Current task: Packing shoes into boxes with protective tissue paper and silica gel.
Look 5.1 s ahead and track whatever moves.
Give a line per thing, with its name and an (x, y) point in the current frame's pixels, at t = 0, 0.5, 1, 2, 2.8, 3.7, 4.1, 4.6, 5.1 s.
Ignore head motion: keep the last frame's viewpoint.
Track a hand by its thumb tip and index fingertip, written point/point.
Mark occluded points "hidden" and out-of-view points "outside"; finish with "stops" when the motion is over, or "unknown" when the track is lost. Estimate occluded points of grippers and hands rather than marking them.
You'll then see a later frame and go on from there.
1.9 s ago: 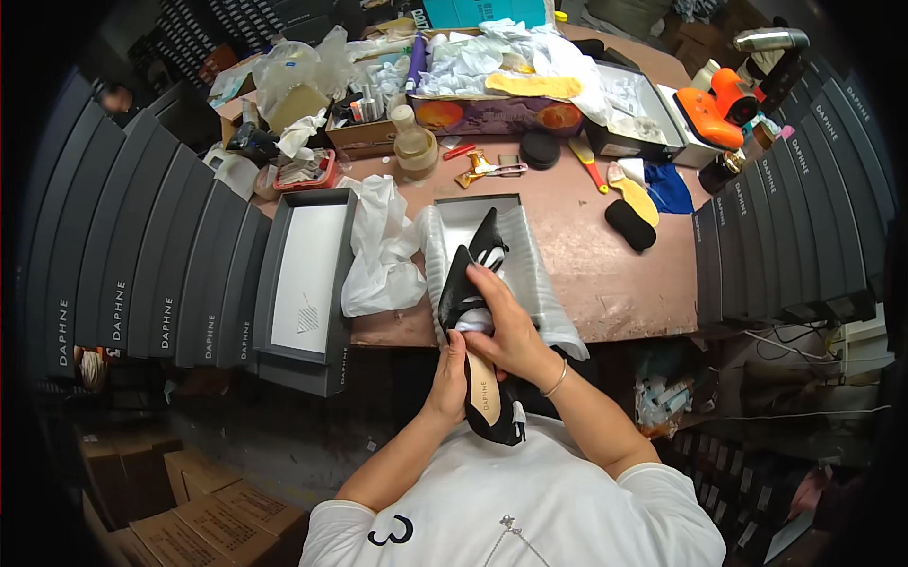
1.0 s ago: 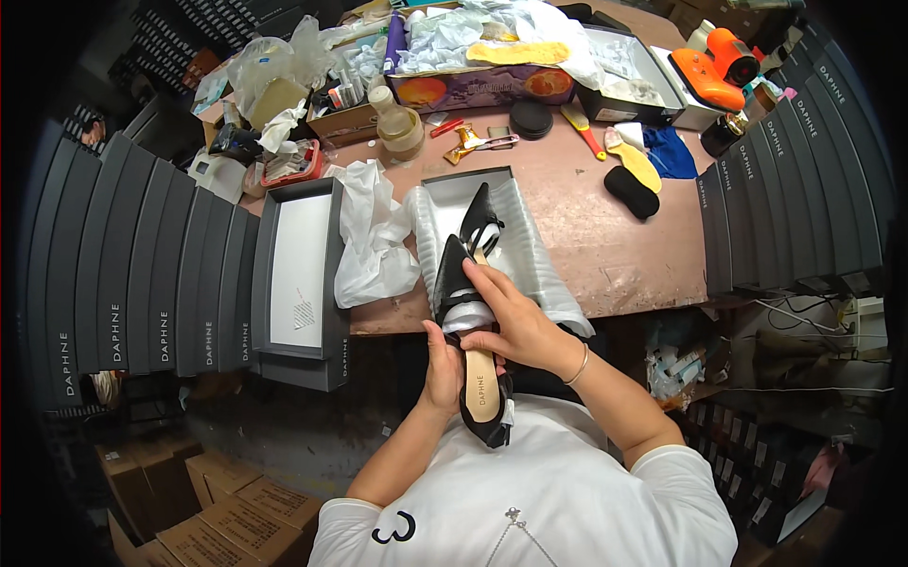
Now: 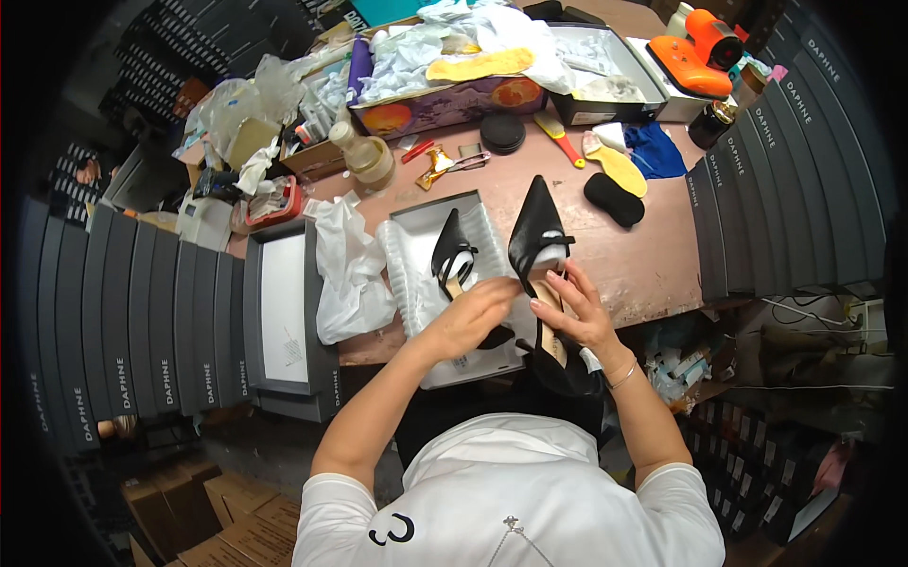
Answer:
black pointed high-heel shoe: (548, 283) (593, 255) (484, 336) (543, 249) (543, 249) (543, 249) (581, 265) (487, 319) (437, 341)
black pointed high-heel shoe: (461, 276) (466, 269) (420, 356) (454, 317) (431, 342) (364, 297) (370, 302) stops
black oval shoe sponge: (614, 198) (614, 198) (614, 198) (603, 193) (478, 244) (533, 255) (586, 252) (613, 291) (479, 291)
left hand: (503, 309)/(516, 288) (444, 294)/(466, 281) (412, 345)/(440, 336) (460, 324)/(467, 317) (441, 366)/(445, 350) (378, 303)/(357, 294) (496, 282)/(495, 264) (508, 305)/(526, 287) (470, 381)/(459, 360)
right hand: (554, 315)/(533, 303) (590, 279)/(584, 256) (507, 321)/(480, 338) (601, 215)/(607, 190) (486, 290)/(456, 272) (540, 267)/(554, 224) (573, 280)/(599, 227) (587, 333)/(602, 275) (505, 337)/(471, 319)

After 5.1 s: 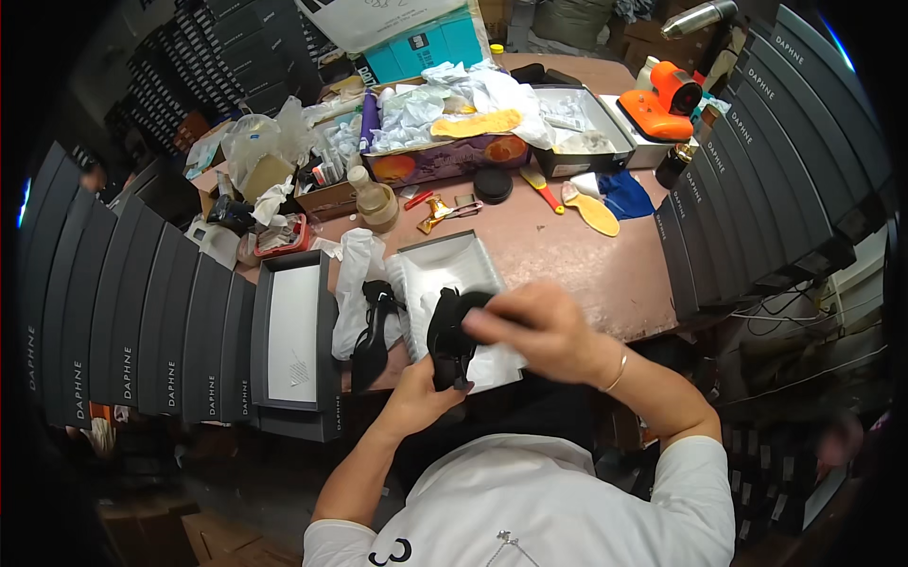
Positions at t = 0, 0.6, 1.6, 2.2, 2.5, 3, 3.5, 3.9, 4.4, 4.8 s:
black pointed high-heel shoe: (450, 344) (436, 361) (619, 314) (522, 361) (504, 374) (537, 321) hidden hidden hidden hidden
black pointed high-heel shoe: (372, 335) (372, 335) (372, 335) (372, 335) (372, 335) (372, 335) (380, 312) (405, 346) (395, 385) (494, 344)
black oval shoe sponge: (480, 312) (555, 235) (561, 227) stops
white translucent shoe bag: (490, 361) (490, 361) (465, 224) (493, 269) (462, 300) (528, 301) (605, 310) stops
left hand: (474, 390)/(463, 373) (452, 399)/(442, 384) (401, 193)/(412, 183) (465, 335)/(454, 340) (425, 354)/(424, 330) (538, 411)/(554, 396) (401, 337)/(374, 312) (404, 364)/(406, 348) (406, 398)/(382, 348) (419, 322)/(408, 297)
right hand: (507, 340)/(480, 323) (523, 255)/(524, 222) (637, 373)/(573, 348) (569, 408)/(514, 359) (521, 400)/(496, 363) (553, 329)/(533, 304) (595, 303)/(599, 288) (565, 403)/(557, 365) (491, 453)/(469, 364) (539, 402)/(518, 371)

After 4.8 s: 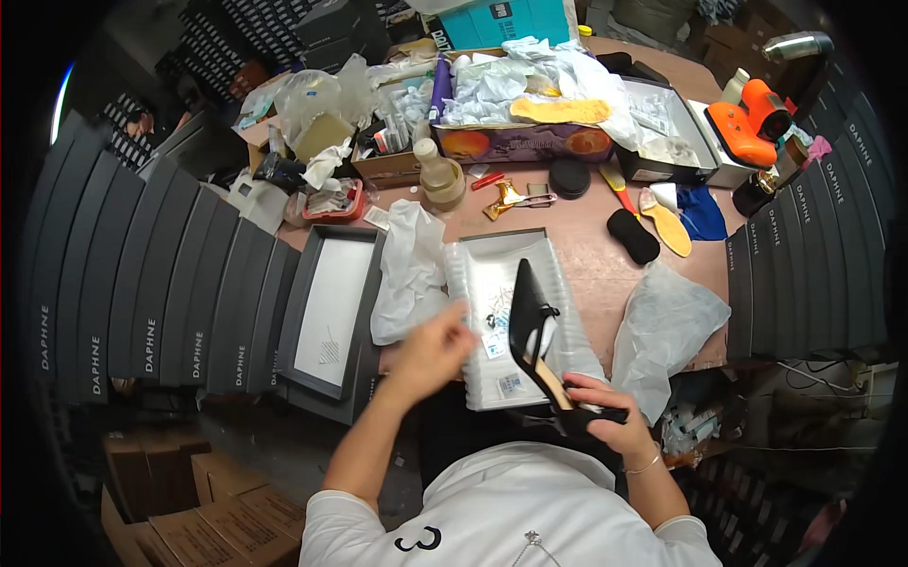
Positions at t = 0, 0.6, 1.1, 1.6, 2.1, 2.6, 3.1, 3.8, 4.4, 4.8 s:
black pointed high-heel shoe: (546, 361) (562, 368) (514, 392) (520, 361) (488, 308) (486, 326) (384, 259) hidden hidden hidden
white translucent shoe bag: (410, 272) (453, 241) (429, 290) (420, 313) (475, 311) (509, 338) (424, 304) (648, 347) (492, 332) (490, 314)
white foam liner sheet: (532, 312) (532, 312) (532, 312) (532, 312) (532, 312) (532, 312) (532, 312) (532, 312) (532, 312) (521, 332)
left hand: (471, 325)/(461, 295) (436, 271)/(423, 274) (432, 351)/(445, 321) (471, 346)/(476, 323) (539, 435)/(558, 420) (564, 461)/(585, 444) (404, 347)/(384, 319) (498, 301)/(502, 297) (473, 386)/(479, 385) (507, 421)/(508, 417)
right hand: (581, 432)/(566, 395) (665, 413)/(595, 399) (572, 388)/(526, 387) (594, 363)/(547, 363) (524, 386)/(510, 350) (542, 349)/(507, 309) (511, 412)/(499, 383) (608, 371)/(614, 347) (502, 369)/(511, 357) (495, 372)/(499, 355)

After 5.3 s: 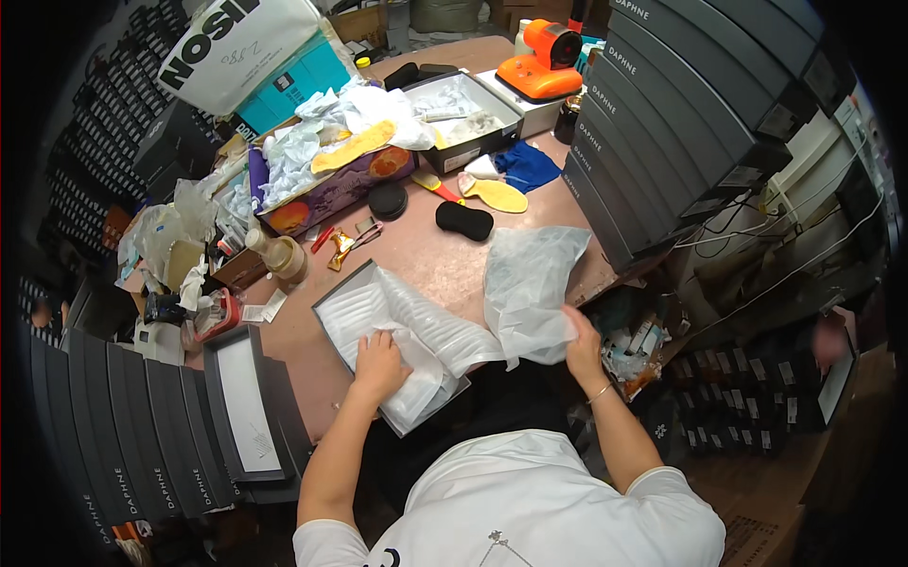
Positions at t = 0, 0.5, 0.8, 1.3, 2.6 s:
white translucent shoe bag: (532, 291) (460, 267) (338, 369) (379, 326) hidden
gray DAPHNE shoebox lid: (245, 405) (245, 405) (245, 405) (245, 405) (375, 328)
left hand: (407, 365)/(396, 341) (404, 294)/(444, 301) (316, 356)/(330, 330) (412, 334)/(407, 322) (349, 394)/(336, 372)
right hand: (567, 325)/(568, 299) (447, 364)/(398, 356) (476, 425)/(441, 391) (429, 374)/(418, 337) (420, 321)/(413, 288)

